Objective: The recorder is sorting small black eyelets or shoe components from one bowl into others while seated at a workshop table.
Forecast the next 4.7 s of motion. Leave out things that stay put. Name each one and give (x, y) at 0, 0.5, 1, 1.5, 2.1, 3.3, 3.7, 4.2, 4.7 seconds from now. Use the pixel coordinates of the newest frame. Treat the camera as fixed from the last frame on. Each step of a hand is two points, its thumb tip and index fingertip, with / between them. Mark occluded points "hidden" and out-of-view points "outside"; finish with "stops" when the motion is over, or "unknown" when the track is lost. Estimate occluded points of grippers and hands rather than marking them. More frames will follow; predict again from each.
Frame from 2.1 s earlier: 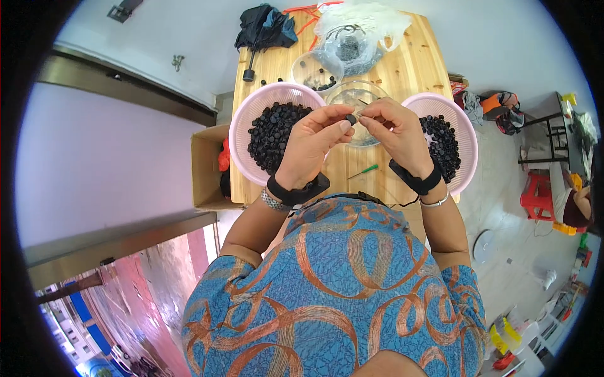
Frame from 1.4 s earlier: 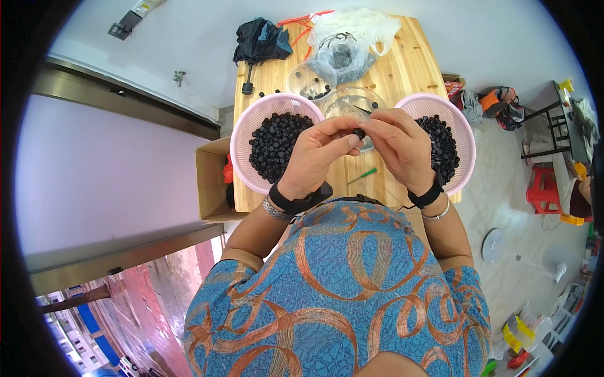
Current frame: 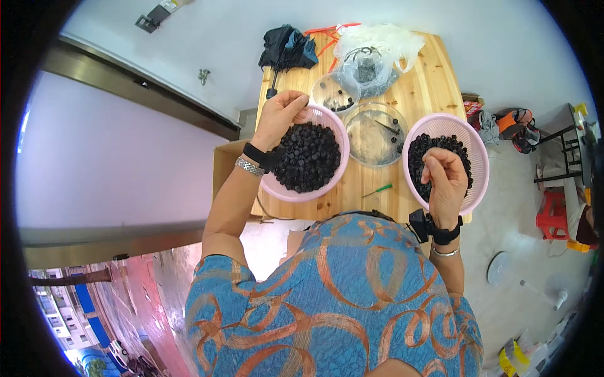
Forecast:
small black plastic plug: hidden hidden hidden hidden hidden (407, 157) (417, 167) (414, 165) (410, 170)
left hand: (306, 98)/(309, 96) (358, 85)/(360, 81) (385, 100)/(388, 99) (334, 100)/(334, 97) (333, 110)/(332, 104) (404, 166)/(406, 149) (415, 178)/(415, 157) (413, 176)/(413, 157) (410, 181)/(411, 166)
right hand: (431, 160)/(431, 154) (434, 170)/(435, 167) (429, 164)/(430, 159) (424, 158)/(425, 153) (419, 158)/(418, 154) (436, 159)/(430, 146) (439, 171)/(437, 160) (431, 174)/(432, 162) (430, 184)/(433, 177)

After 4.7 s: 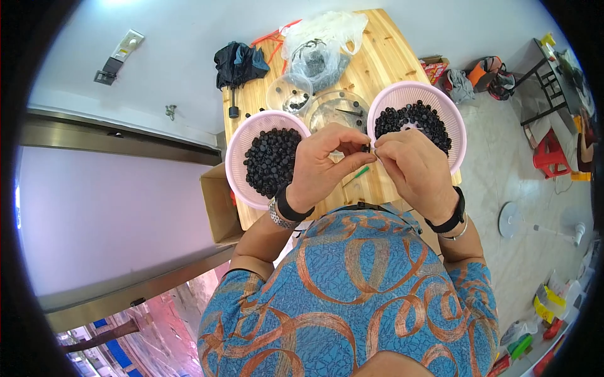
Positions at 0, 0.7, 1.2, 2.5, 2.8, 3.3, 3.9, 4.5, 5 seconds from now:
tiny metal insert: (372, 148) (382, 159) hidden (469, 151) (457, 142) (453, 149) (459, 155) (452, 153) hidden
small black plastic plug: (365, 148) (382, 159) (417, 174) (470, 151) (457, 142) (453, 149) (460, 155) (453, 153) (425, 148)
black cylindrical socket cap: hidden hidden hidden (430, 134) (436, 141) (425, 151) (421, 157) (419, 152) (410, 142)
left hand: (369, 159)/(365, 143) (376, 165)/(382, 152) (414, 175)/(414, 151) (430, 142)/(429, 132) (434, 154)/(437, 134) (424, 160)/(421, 140) (419, 169)/(418, 147) (414, 164)/(417, 141) (402, 152)/(405, 129)
right hand: (388, 156)/(386, 148) (407, 160)/(410, 153) (423, 180)/(419, 167) (473, 158)/(470, 146) (461, 150)/(458, 135) (457, 153)/(453, 142) (467, 161)/(459, 147) (455, 162)/(452, 145) (425, 157)/(432, 141)

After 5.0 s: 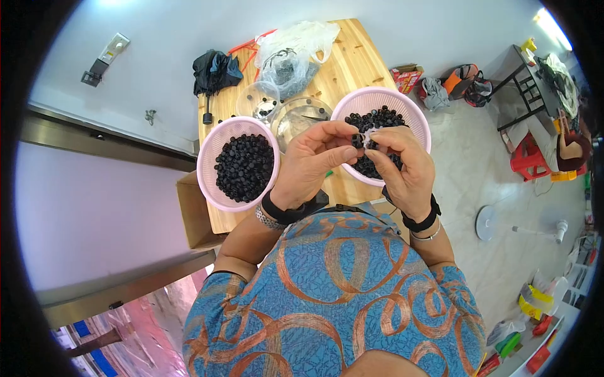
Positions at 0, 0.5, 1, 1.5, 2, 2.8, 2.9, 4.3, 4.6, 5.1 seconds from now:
small black plastic plug: (371, 144) (356, 142) (355, 141) (356, 142) (360, 146) hidden hidden (369, 150) (369, 146) hidden
black cylindrical socket cap: (358, 140) (346, 136) (344, 138) (348, 136) (353, 141) (362, 146) (362, 147) (364, 150) (366, 144) (367, 155)
left hand: (349, 149)/(353, 128) (333, 139)/(346, 126) (331, 142)/(343, 128) (332, 139)/(345, 125) (337, 144)/(348, 129) (350, 152)/(357, 135) (350, 152)/(357, 136) (355, 148)/(359, 140) (355, 139)/(365, 140) (358, 144)/(363, 176)
right hand: (372, 154)/(377, 138) (361, 153)/(367, 138) (360, 151)/(366, 138) (364, 152)/(369, 140) (369, 156)/(376, 146) (373, 161)/(383, 154) (373, 162)/(382, 154) (360, 166)/(374, 146) (360, 158)/(374, 143) (360, 169)/(372, 154)

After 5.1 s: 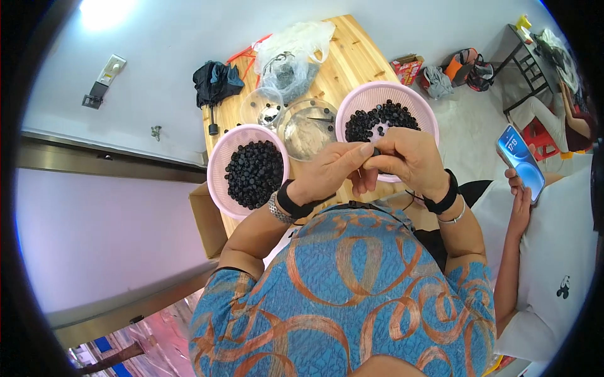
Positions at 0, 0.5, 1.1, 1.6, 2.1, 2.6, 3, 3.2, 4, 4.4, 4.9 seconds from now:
black cylindrical socket cap: (375, 152) (365, 159) (352, 170) (355, 170) (354, 147) (349, 155) (261, 139) (246, 150) (254, 162) (265, 159) (276, 156)
green-handled pick tool: (334, 180) (334, 180) (334, 180) (334, 180) (334, 180) (334, 180) (334, 180) (334, 180) (319, 169) (288, 164) (294, 158)
left hand: (365, 142)/(373, 174) (360, 152)/(356, 186) (350, 157)/(345, 192) (348, 166)/(341, 200) (336, 135)/(361, 158) (337, 152)/(357, 157) (260, 147)/(261, 137) (246, 155)/(242, 145) (245, 171)/(256, 152) (253, 164)/(270, 146) (262, 156)/(287, 146)
right hand: (369, 167)/(379, 151) (362, 178)/(376, 161) (355, 190)/(355, 165) (358, 183)/(355, 165) (363, 156)/(351, 141) (349, 164)/(341, 141) (314, 167)/(306, 151) (298, 132)/(292, 123) (327, 176)/(323, 173) (324, 165)/(302, 157) (330, 164)/(314, 155)

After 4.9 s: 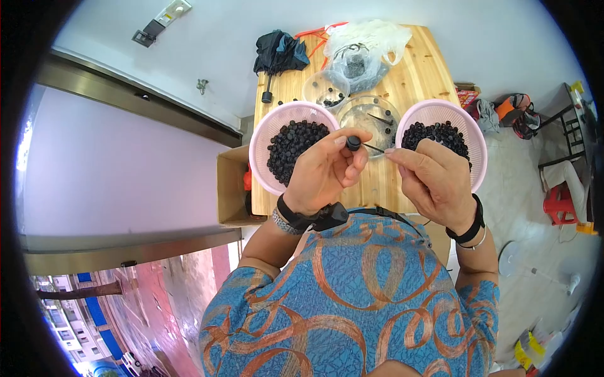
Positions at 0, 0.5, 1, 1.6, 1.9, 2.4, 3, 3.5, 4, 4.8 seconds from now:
black cylindrical socket cap: (353, 142) (375, 144) (366, 131) (373, 130) (370, 122) (375, 133) (372, 128) (370, 134) (370, 127) (368, 116)
green-handled pick tool: (381, 151) (386, 145) (390, 139) (391, 138) (390, 130) (392, 140) (390, 136) (390, 144) (390, 140) (382, 125)
left hand: (338, 137)/(366, 137) (363, 132)/(387, 140) (352, 123)/(373, 126) (361, 123)/(378, 124) (355, 118)/(374, 116) (362, 128)/(386, 127) (355, 122)/(379, 118) (364, 141)/(376, 124) (358, 131)/(366, 114) (354, 123)/(363, 111)
right hand: (408, 168)/(400, 155) (403, 173)/(393, 161) (413, 163)/(411, 149) (404, 163)/(401, 149) (403, 154)/(401, 142) (407, 164)/(404, 151) (403, 155)/(399, 137) (402, 164)/(398, 146) (394, 156)/(392, 140) (394, 145)/(390, 130)

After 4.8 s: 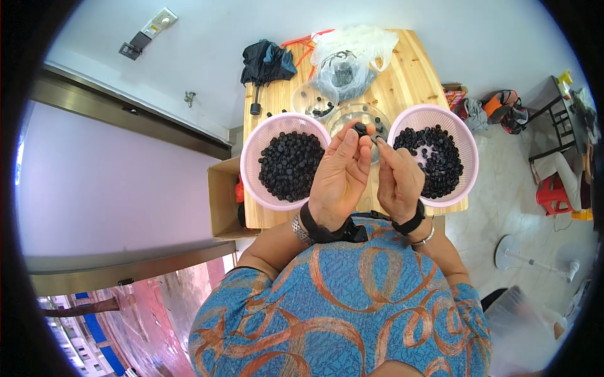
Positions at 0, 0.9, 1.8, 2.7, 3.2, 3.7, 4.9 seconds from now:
black cylindrical socket cap: (360, 129) (346, 160) (391, 166) hidden hidden hidden (377, 175)
green-handled pick tool: (376, 141) (365, 158) (387, 133) hidden hidden hidden (403, 177)
left hand: (346, 137)/(354, 124) (343, 169)/(339, 154) (372, 204)/(370, 189) (371, 194)/(369, 184) (371, 193)/(369, 184) (370, 197)/(369, 186) (369, 183)/(373, 168)
right hand: (387, 157)/(383, 142) (357, 169)/(352, 149) (388, 140)/(385, 148) (378, 156)/(374, 154) (378, 157)/(373, 155) (381, 157)/(376, 159) (383, 187)/(386, 163)

